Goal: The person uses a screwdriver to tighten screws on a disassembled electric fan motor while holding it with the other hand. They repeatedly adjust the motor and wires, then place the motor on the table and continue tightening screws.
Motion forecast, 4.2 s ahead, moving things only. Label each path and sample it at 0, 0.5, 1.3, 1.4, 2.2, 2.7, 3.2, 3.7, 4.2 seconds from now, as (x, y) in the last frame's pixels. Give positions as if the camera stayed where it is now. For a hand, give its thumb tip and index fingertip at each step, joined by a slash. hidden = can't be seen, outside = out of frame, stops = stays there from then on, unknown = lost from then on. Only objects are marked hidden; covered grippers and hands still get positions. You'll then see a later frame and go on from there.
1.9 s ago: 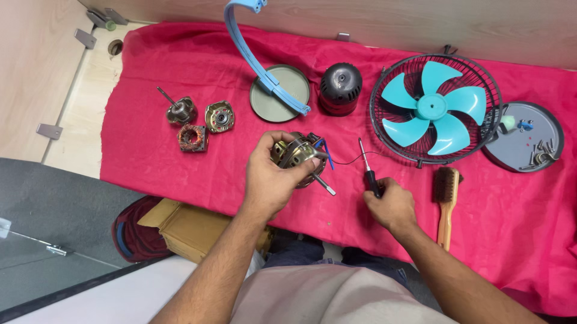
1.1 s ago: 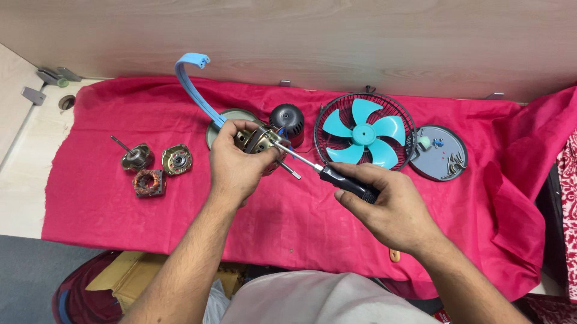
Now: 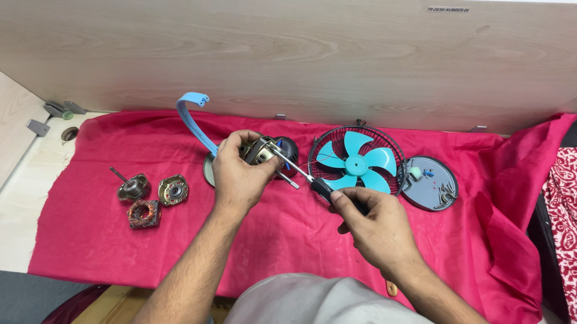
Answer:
right hand: (333, 197)/(331, 197) (338, 180)/(334, 205) (330, 197)/(341, 191) (335, 199)/(343, 200) (346, 188)/(343, 209) (344, 180)/(340, 195) (341, 189)/(346, 198) (346, 183)/(340, 187) (341, 186)/(344, 204)

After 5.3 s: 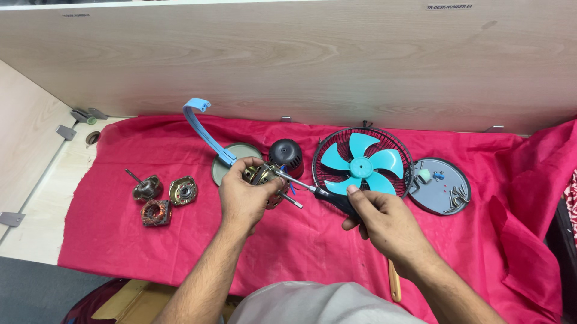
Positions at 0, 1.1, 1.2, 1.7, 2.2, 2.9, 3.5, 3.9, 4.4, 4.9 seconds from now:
right hand: (346, 189)/(346, 214) (345, 188)/(347, 209) (335, 209)/(349, 194) (336, 202)/(343, 206) (330, 212)/(343, 190) (327, 214)/(342, 195) (341, 199)/(343, 219) (340, 194)/(345, 213) (333, 218)/(347, 201) (331, 209)/(344, 208)

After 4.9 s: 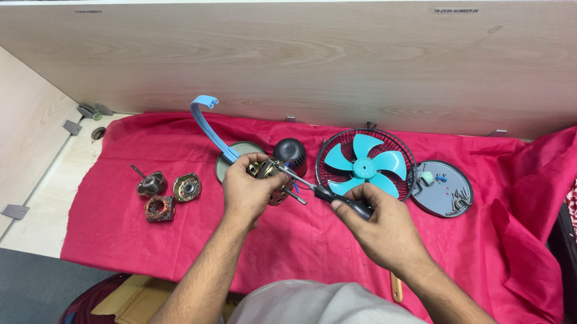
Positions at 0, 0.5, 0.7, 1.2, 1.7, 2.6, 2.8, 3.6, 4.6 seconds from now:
black-handled screwdriver: (323, 193) (326, 193) (325, 191) (325, 189) (324, 193) (320, 191) (320, 191) (317, 193) (325, 204)
right hand: (336, 206)/(348, 205) (342, 194)/(346, 211) (336, 209)/(350, 199) (346, 201)/(350, 211) (341, 196)/(345, 216) (335, 200)/(342, 204) (334, 206)/(345, 205) (328, 212)/(342, 203) (331, 219)/(336, 221)

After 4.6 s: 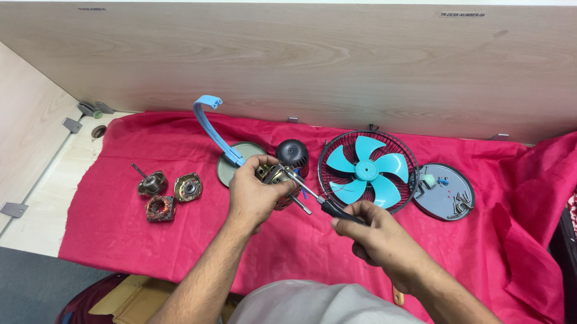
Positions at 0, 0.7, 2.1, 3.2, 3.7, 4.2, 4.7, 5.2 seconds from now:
assembled metal fan motor with shaft and wires: (277, 182) (272, 173) (278, 174) (280, 177) (280, 181) (276, 178) (271, 179) (292, 198)
black-handled screwdriver: (329, 206) (331, 200) (329, 211) (329, 219) (326, 214) (328, 207) (327, 196) (337, 180)
left hand: (291, 183)/(278, 164) (292, 175)/(273, 155) (296, 180)/(279, 158) (298, 185)/(283, 160) (297, 190)/(281, 166) (294, 185)/(277, 163) (281, 179)/(261, 155) (276, 190)/(289, 181)
right hand: (334, 221)/(340, 223) (340, 213)/(347, 217) (331, 224)/(343, 216) (330, 230)/(338, 226) (342, 206)/(333, 227) (332, 214)/(336, 216) (335, 203)/(336, 218) (312, 202)/(328, 199)

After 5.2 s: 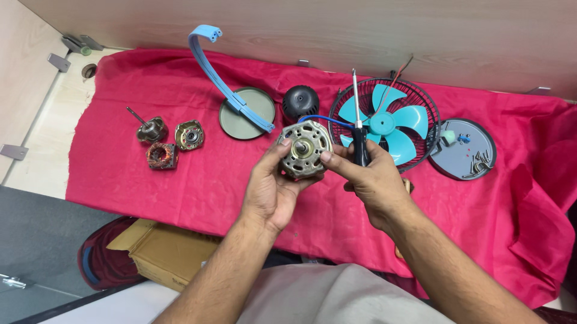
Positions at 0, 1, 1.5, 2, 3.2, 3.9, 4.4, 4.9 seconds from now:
assembled metal fan motor with shaft and wires: (304, 150) (347, 181) (336, 181) (283, 179) (356, 169) (364, 168) stops
black-handled screwdriver: (359, 131) (386, 144) (375, 134) (345, 190) (369, 203) stops
left hand: (285, 141)/(301, 132) (326, 167)/(324, 143) (350, 190)/(339, 159) (293, 175)/(272, 168) (373, 173)/(345, 157) (382, 173)/(351, 156) (382, 176)/(352, 155) (380, 180)/(351, 159)
right hand: (326, 156)/(345, 153) (348, 193)/(367, 163) (345, 179)/(353, 154) (341, 203)/(347, 196) (428, 141)/(429, 136) (427, 138)/(431, 140) (430, 142)/(432, 139) (419, 146)/(426, 139)

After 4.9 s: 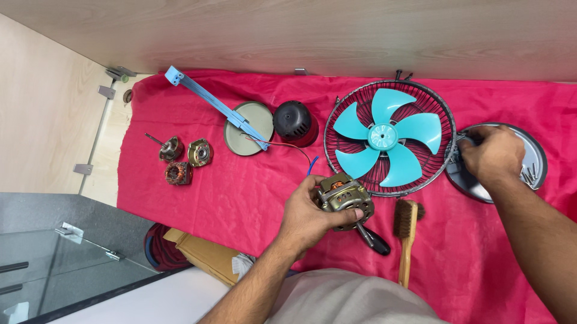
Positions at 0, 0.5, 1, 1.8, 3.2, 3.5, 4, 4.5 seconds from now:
assembled metal fan motor with shaft and wires: (343, 201) (344, 200) (356, 181) (351, 207) (338, 236) (339, 228) (340, 215) (353, 210)
small metal screw: hidden hidden (416, 157) (381, 183) (338, 205) (343, 197) hidden hidden
left hand: (360, 214)/(336, 182) (359, 213)/(337, 183) (370, 195)/(341, 170) (366, 228)/(334, 182) (331, 210)/(339, 198) (334, 200)/(340, 199) (330, 187)/(340, 188) (345, 181)/(353, 185)
right hand: (461, 143)/(472, 132) (461, 149)/(469, 146) (434, 173)/(430, 161) (398, 192)/(388, 178) (347, 206)/(341, 205) (354, 193)/(339, 204) (458, 165)/(455, 150) (456, 161)/(460, 143)

